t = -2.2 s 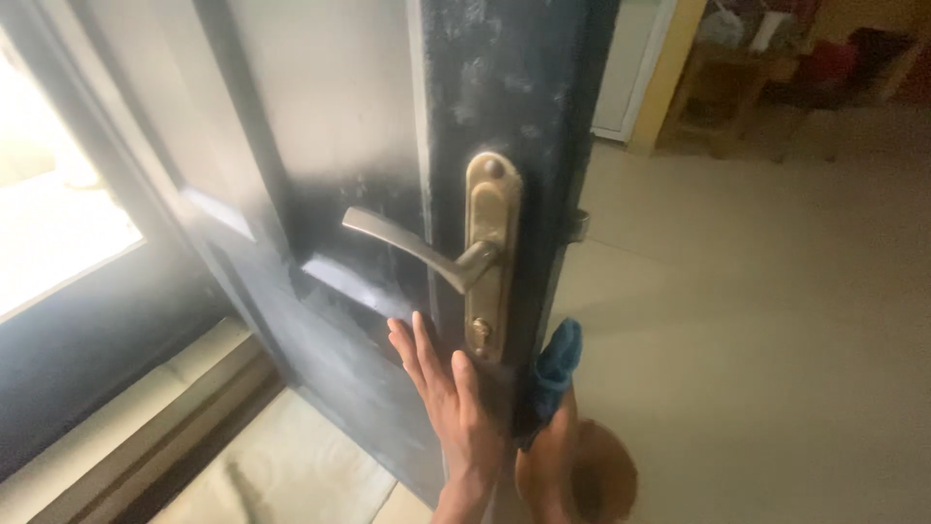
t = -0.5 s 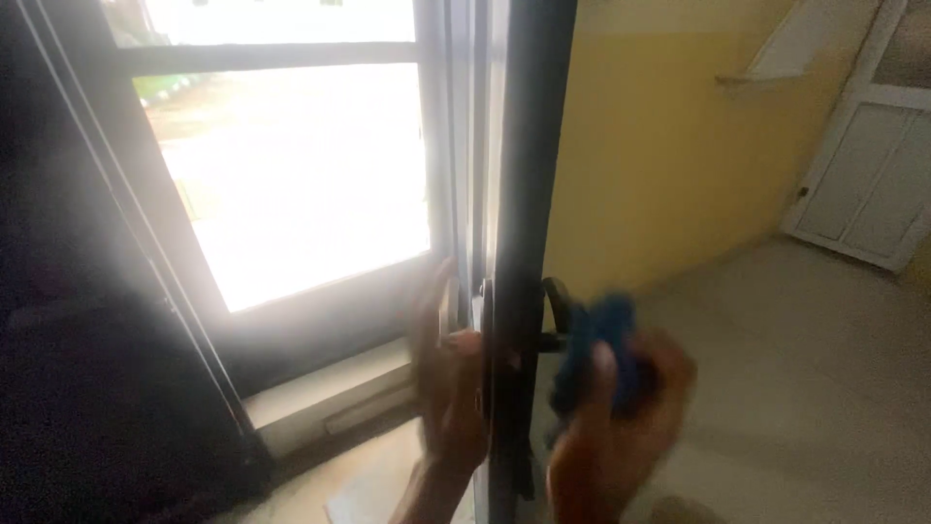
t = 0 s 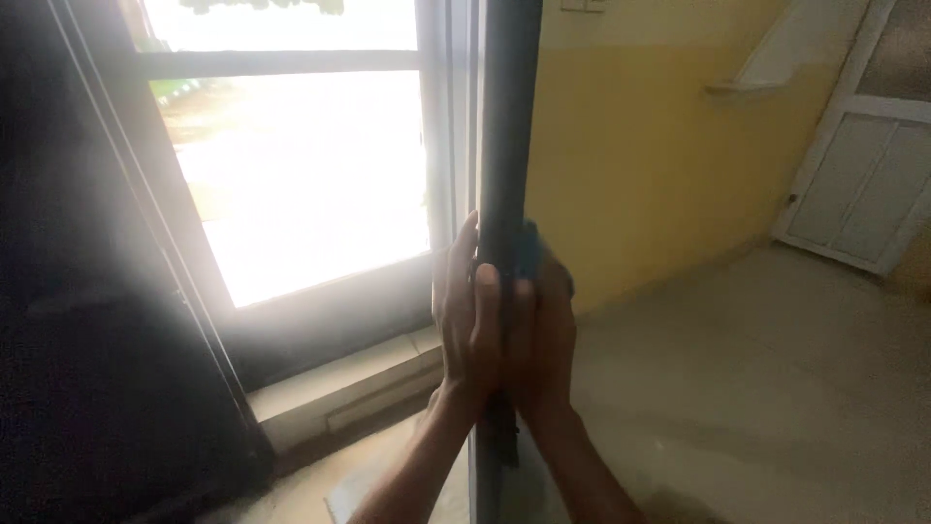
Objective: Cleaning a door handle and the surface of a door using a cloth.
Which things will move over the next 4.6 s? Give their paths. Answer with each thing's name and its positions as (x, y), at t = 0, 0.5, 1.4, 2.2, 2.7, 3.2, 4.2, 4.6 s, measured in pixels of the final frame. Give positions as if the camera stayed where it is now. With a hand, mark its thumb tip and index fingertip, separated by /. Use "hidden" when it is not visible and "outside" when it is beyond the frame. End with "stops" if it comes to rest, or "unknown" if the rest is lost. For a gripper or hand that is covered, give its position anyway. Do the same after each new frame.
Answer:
blue cloth: (528, 253) (538, 322) (521, 167) (535, 179) (554, 48) (510, 339) (509, 297) (529, 95)
dark panelled door with metal lever handles: (499, 255) (494, 231) (486, 230) (482, 245) (480, 233) (481, 238) (478, 254) (471, 240)
left hand: (519, 288)/(487, 249) (516, 261)/(482, 226) (387, 308)/(380, 289) (363, 390)/(363, 379) (481, 296)/(479, 298) (491, 299)/(491, 307) (456, 251)/(459, 210) (476, 264)/(464, 222)
right hand: (508, 290)/(525, 258) (506, 368)/(517, 332) (510, 215)/(520, 177) (504, 210)/(510, 197) (544, 76)/(539, 68) (485, 349)/(505, 297) (473, 326)/(500, 301) (506, 111)/(493, 122)

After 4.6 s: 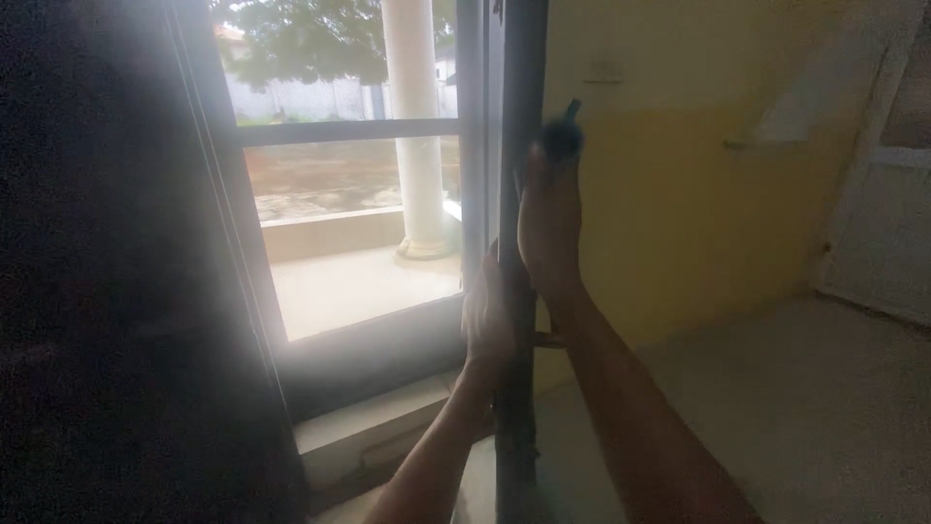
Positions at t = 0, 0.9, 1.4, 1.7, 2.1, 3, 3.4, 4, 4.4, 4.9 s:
blue cloth: (560, 137) (607, 98) (584, 187) (588, 178) (599, 211) (595, 249) (594, 196) (593, 151) (584, 253) (601, 254)
dark panelled door with metal lever handles: (512, 255) (536, 216) (538, 227) (540, 231) (543, 257) (542, 338) (537, 342) (538, 339) (541, 341) (546, 331)
left hand: (519, 271)/(506, 240) (552, 264)/(514, 239) (529, 252)/(512, 231) (527, 249)/(513, 228) (541, 233)/(522, 193) (559, 226)/(524, 189) (552, 237)/(514, 198) (551, 240)/(514, 202) (554, 241)/(521, 209) (566, 239)/(524, 207)
right hand: (543, 148)/(531, 159) (589, 103)/(578, 112) (565, 190)/(553, 206) (554, 195)/(564, 179) (577, 209)/(552, 239) (579, 252)/(562, 260) (578, 205)/(555, 213) (580, 169)/(567, 186) (570, 255)/(553, 281) (576, 252)/(557, 265)

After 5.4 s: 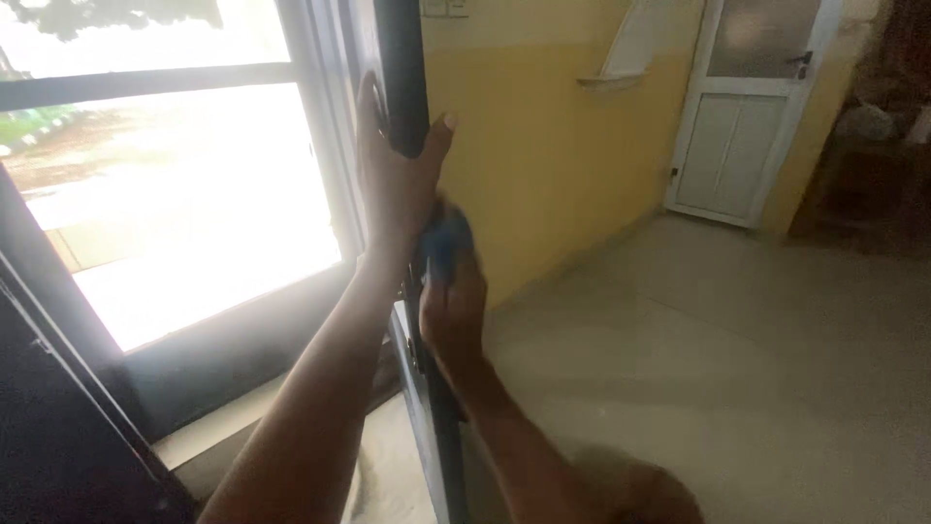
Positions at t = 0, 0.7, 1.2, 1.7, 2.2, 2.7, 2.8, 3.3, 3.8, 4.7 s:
blue cloth: (447, 242) (456, 276) (475, 257) (450, 360) (452, 275) (454, 204) (454, 226) (451, 185) (474, 247) (465, 244)
dark panelled door with metal lever handles: (417, 255) (414, 259) (413, 264) (411, 277) (414, 274) (415, 270) (412, 274) (420, 271) (414, 239) (408, 236)
left hand: (451, 125)/(370, 79) (433, 184)/(372, 134) (424, 183)/(368, 138) (427, 189)/(370, 137) (419, 194)/(379, 144) (389, 180)/(377, 143) (385, 182)/(377, 147) (398, 172)/(383, 144) (386, 170)/(378, 139) (397, 180)/(387, 149)
right hand: (437, 253)/(446, 212) (453, 281)/(460, 260) (457, 284)/(448, 274) (453, 371)/(456, 360) (431, 304)/(444, 276) (405, 214)/(422, 214) (405, 228)/(421, 219) (427, 201)/(448, 181) (467, 247)/(462, 243) (445, 254)/(456, 244)

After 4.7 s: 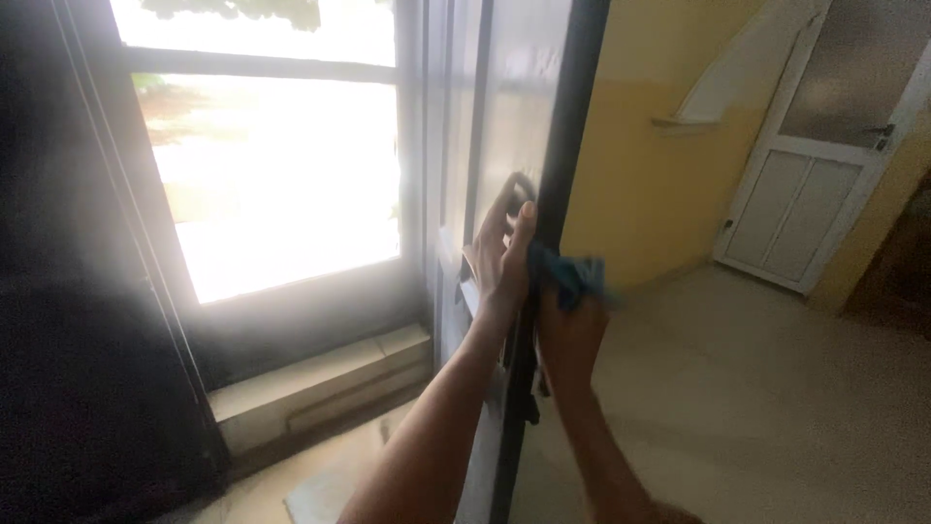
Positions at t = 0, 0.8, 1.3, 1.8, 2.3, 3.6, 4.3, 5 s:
blue cloth: (569, 277) (577, 284) (571, 281) (561, 343) (561, 235) (582, 298) (546, 351) (553, 366)
dark panelled door with metal lever handles: (521, 262) (534, 261) (531, 255) (538, 254) (541, 250) (543, 256) (549, 266) (536, 271)
left hand: (528, 212)/(510, 180) (532, 208)/(515, 180) (551, 217)/(519, 185) (558, 214)/(521, 178) (559, 213)/(521, 175) (558, 220)/(525, 185) (571, 241)/(530, 187) (555, 313)/(514, 266)
right hand: (550, 283)/(558, 274) (574, 250)/(567, 238) (564, 299)/(560, 287) (564, 336)/(555, 314) (555, 221)/(523, 250) (628, 289)/(606, 273) (562, 340)/(530, 330) (567, 340)/(549, 330)

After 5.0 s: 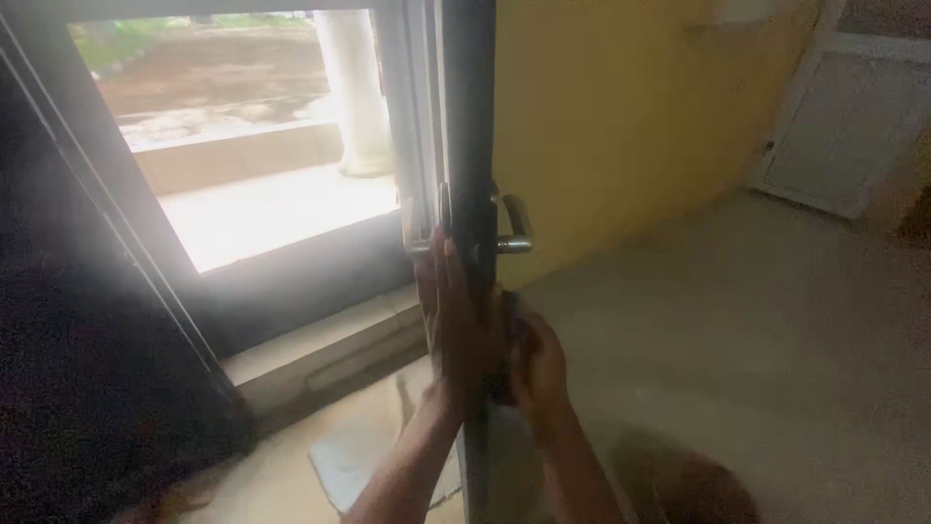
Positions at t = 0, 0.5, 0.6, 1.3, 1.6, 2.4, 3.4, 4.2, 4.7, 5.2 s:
blue cloth: (509, 335) (503, 380) (504, 375) (507, 400) (515, 434) (504, 408) (494, 394) (486, 395) (493, 385) (491, 406)
left hand: (495, 284)/(441, 237) (498, 295)/(454, 251) (492, 293)/(453, 251) (499, 293)/(447, 252) (494, 286)/(427, 261) (487, 289)/(437, 246) stops
right hand: (523, 307)/(506, 296) (519, 313)/(496, 311) (519, 300)/(496, 299) (499, 323)/(505, 303) (496, 348)/(499, 339) (486, 325)/(483, 339) (489, 313)/(485, 307) (503, 336)/(490, 316) (502, 347)/(499, 313) (490, 307)/(469, 305)

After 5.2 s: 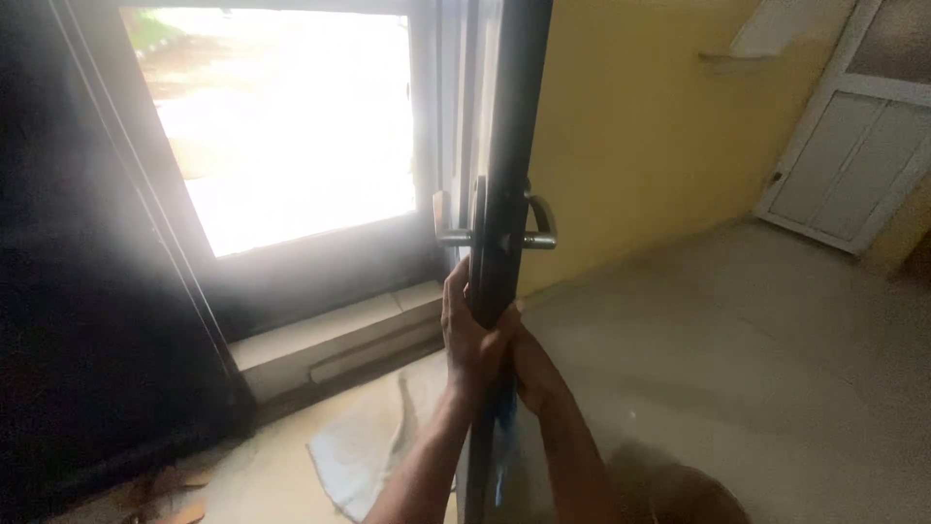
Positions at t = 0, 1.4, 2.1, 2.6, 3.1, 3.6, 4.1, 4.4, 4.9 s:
blue cloth: (505, 415) (535, 378) (510, 378) (513, 393) (512, 392) (507, 425) (505, 411) (507, 393) (544, 383)
right hand: (510, 317)/(488, 314) (565, 353)/(547, 346) (519, 331)/(503, 331) (509, 322)/(496, 326) (516, 344)/(501, 349) (521, 374)/(502, 372) (513, 367)/(513, 365) (515, 370)/(510, 357) (559, 349)/(550, 346)

